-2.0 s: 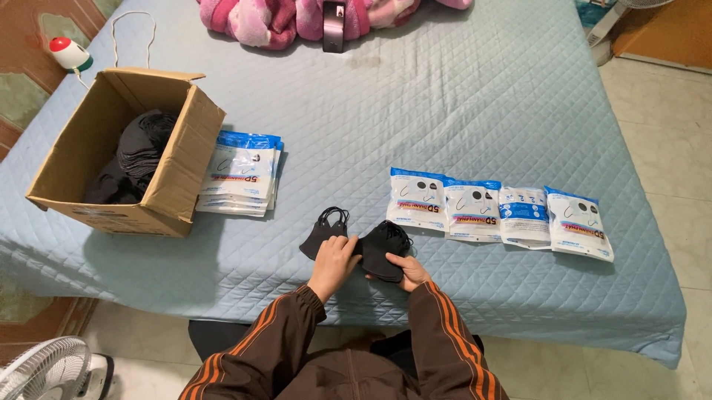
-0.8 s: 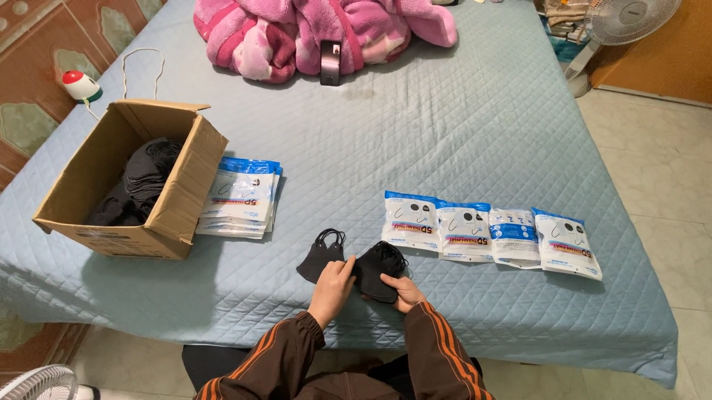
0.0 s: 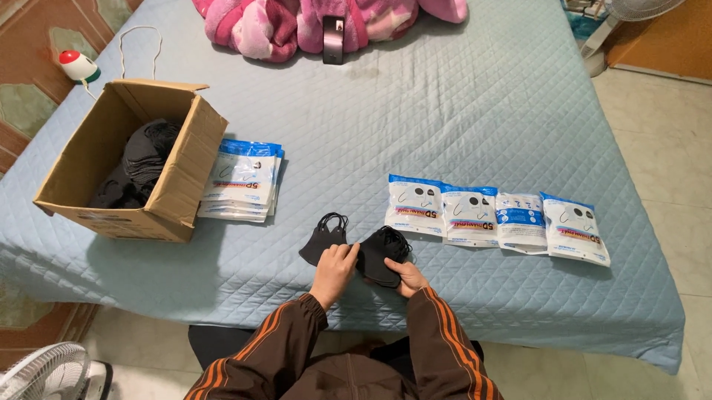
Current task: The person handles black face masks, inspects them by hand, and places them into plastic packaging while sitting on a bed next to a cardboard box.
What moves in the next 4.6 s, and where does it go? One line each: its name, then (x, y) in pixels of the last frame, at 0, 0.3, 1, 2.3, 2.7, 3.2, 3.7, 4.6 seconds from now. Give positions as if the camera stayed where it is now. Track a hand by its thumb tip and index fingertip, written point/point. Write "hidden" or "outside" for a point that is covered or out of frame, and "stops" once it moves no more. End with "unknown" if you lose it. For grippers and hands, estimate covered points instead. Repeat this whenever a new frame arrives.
stack of black face masks: (383, 257) (383, 255) (385, 255) (367, 255) stops
black face mask: hidden (374, 253) (340, 229) (332, 247) stops
left hand: (356, 257)/(359, 243) (358, 258)/(360, 248) (318, 228)/(319, 221) (332, 267)/(316, 228) stops
right hand: (388, 259)/(379, 250) (387, 259)/(378, 255) (387, 252)/(375, 251) (372, 256)/(358, 253) stops

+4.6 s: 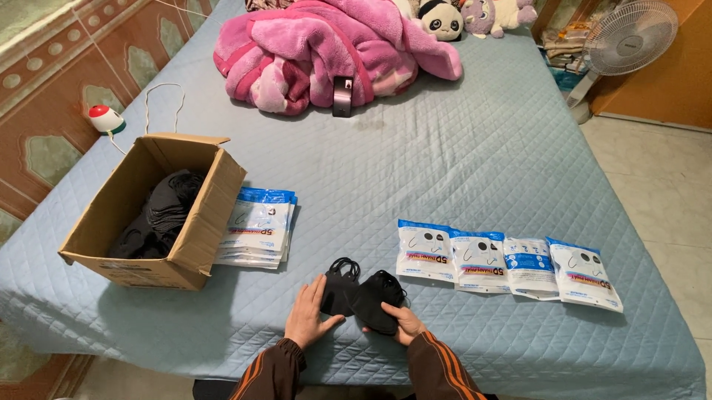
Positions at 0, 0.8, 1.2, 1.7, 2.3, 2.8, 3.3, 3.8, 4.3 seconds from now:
stack of black face masks: (378, 302) (375, 305) (376, 300) (375, 304) (377, 304) (379, 312) (390, 311) (394, 304) (396, 303)
left hand: (343, 316)/(323, 275) (343, 316)/(322, 275) (343, 316)/(322, 276) (342, 317)/(322, 275) (342, 317)/(322, 275) (343, 322)/(327, 279) (353, 327)/(338, 282) (345, 250)/(325, 222) (373, 315)/(367, 293)
right hand: (382, 304)/(367, 300) (379, 308)/(366, 306) (383, 302)/(369, 296) (380, 306)/(367, 302) (383, 306)/(369, 301) (385, 314)/(370, 308) (396, 312)/(381, 307) (403, 310)/(385, 302) (402, 308)/(391, 301)

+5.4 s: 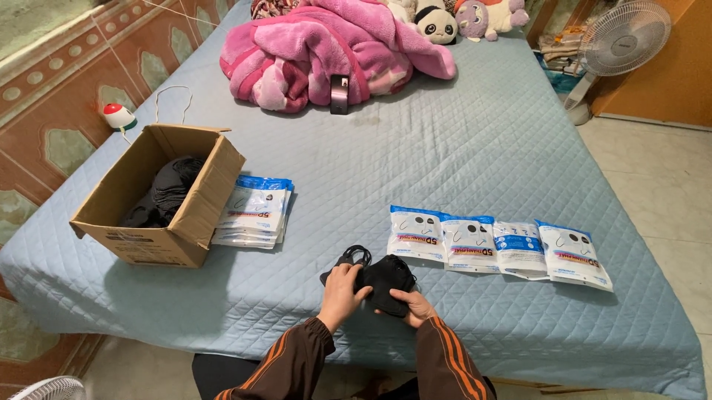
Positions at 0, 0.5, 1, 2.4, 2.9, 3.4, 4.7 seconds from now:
stack of black face masks: (388, 284) (389, 285) (387, 283) (406, 279) (404, 280) (398, 279) (393, 278)
black face mask: hidden (382, 276) (375, 273) (353, 261) (354, 252) (347, 251) (347, 251)
left hand: (370, 290)/(360, 267) (367, 288)/(367, 274) (358, 280)/(357, 274) (350, 293)/(352, 269) (355, 286)/(353, 265) (350, 290)/(333, 248) (353, 288)/(333, 245)
right hand: (389, 292)/(384, 277) (391, 292)/(381, 284) (393, 287)/(385, 279) (413, 280)/(402, 278) (411, 285)/(400, 282) (405, 287)/(393, 282) (397, 285)/(389, 275)

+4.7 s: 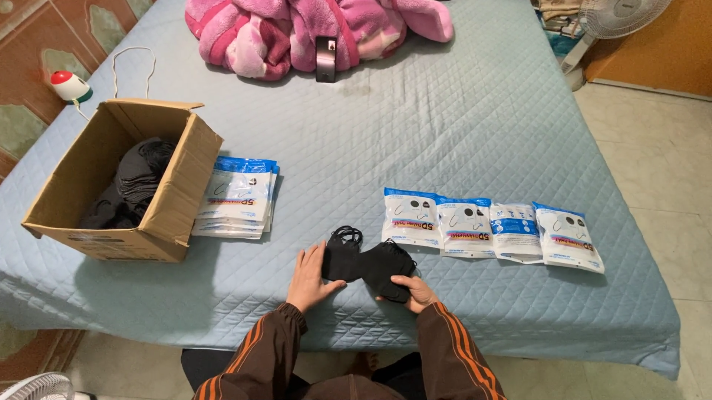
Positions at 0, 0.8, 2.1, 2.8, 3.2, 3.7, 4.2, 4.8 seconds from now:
black face mask: hidden (388, 271) (342, 258) stops
left hand: (346, 283)/(324, 238) (362, 270)/(355, 254) (318, 263)/(319, 252) (339, 284)/(323, 239) (339, 282)/(323, 240) (338, 283)/(323, 240) (339, 284)/(323, 240) (367, 275)/(358, 250)

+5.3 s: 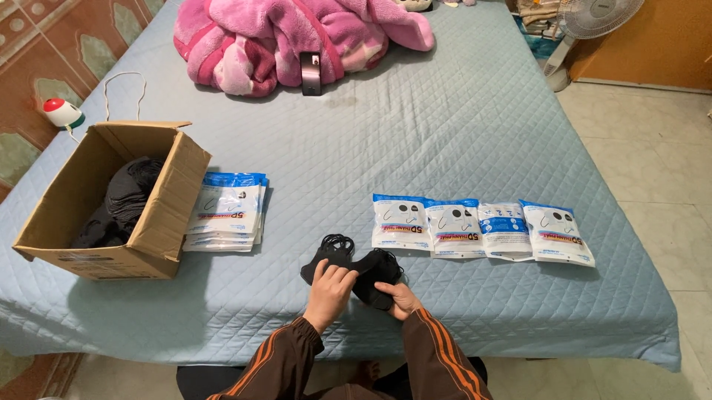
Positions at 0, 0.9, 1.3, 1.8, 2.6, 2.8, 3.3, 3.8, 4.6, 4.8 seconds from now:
black face mask: (368, 268) (328, 260) (328, 264) (323, 257) (323, 257) (323, 257) (323, 257) (323, 257) hidden hidden
black face mask: hidden hidden hidden hidden hidden hidden (360, 266) (353, 266) (325, 259) (325, 260)
left hand: (356, 275)/(355, 273) (308, 266)/(310, 258) (309, 269)/(311, 261) (333, 294)/(319, 246) (340, 280)/(317, 245) (353, 279)/(338, 247) (356, 281)/(352, 274) (338, 270)/(340, 267) (312, 270)/(313, 258) (313, 274)/(313, 262)
right hand: (377, 286)/(374, 271) (388, 264)/(381, 265) (381, 272)/(371, 272) (378, 277)/(368, 275) (380, 274)/(368, 269) (378, 280)/(370, 270) (378, 286)/(374, 273) (380, 276)/(371, 268) (384, 267)/(375, 270) (382, 268)/(374, 269)

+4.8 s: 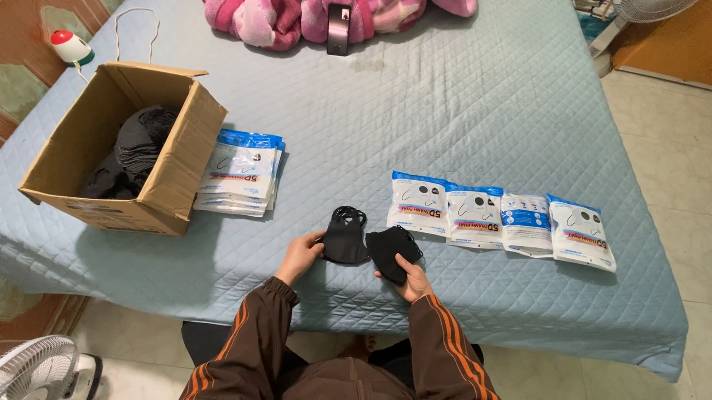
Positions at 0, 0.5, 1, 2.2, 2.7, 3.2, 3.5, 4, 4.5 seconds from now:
black face mask: hidden hidden hidden (376, 252) (345, 228) (344, 240) stops
left hand: (323, 247)/(325, 234) (341, 260)/(325, 224) (342, 264)/(328, 228) (356, 256)/(360, 255) (319, 237)/(321, 227) (321, 247)/(324, 235) (324, 245)/(318, 230) (344, 264)/(326, 224) (352, 253)/(336, 222)

